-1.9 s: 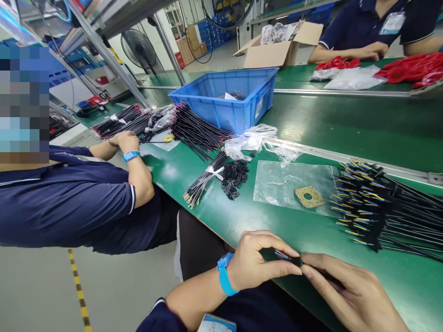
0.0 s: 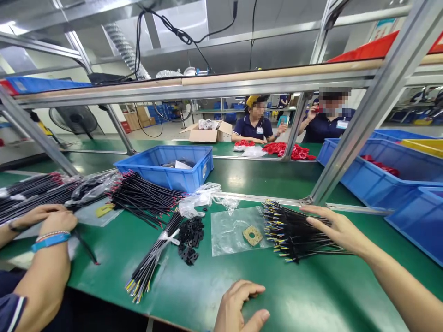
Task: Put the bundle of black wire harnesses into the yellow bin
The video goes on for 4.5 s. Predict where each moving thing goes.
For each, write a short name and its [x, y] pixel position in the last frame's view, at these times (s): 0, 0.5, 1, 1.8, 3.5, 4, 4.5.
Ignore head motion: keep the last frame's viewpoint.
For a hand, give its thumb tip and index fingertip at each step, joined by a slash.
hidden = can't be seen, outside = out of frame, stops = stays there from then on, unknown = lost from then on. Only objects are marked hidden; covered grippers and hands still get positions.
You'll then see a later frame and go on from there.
bundle of black wire harnesses: [305, 234] [305, 232] [309, 235] outside hidden hidden [352, 271]
left hand: [269, 315]/[265, 291] [269, 312]/[267, 295] [270, 316]/[269, 297] outside unknown
right hand: [307, 220]/[299, 209] [317, 249]/[297, 208] [325, 250]/[301, 221] outside unknown

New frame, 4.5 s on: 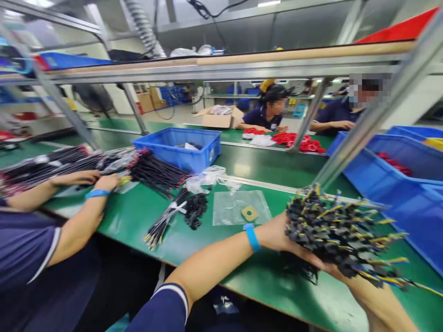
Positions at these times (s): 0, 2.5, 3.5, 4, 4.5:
bundle of black wire harnesses: [325, 238] [346, 243] [323, 236] [327, 234] [320, 233]

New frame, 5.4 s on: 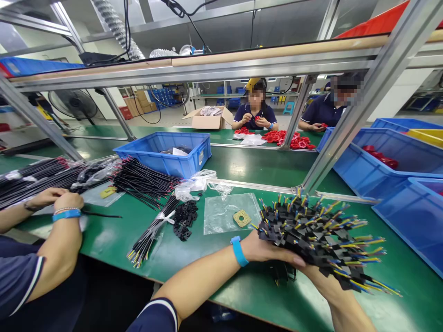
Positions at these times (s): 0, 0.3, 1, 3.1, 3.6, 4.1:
bundle of black wire harnesses: [308, 242] [310, 236] [411, 320] hidden hidden hidden
left hand: [314, 267]/[310, 247] [320, 259]/[315, 247] outside outside/[367, 324] unknown

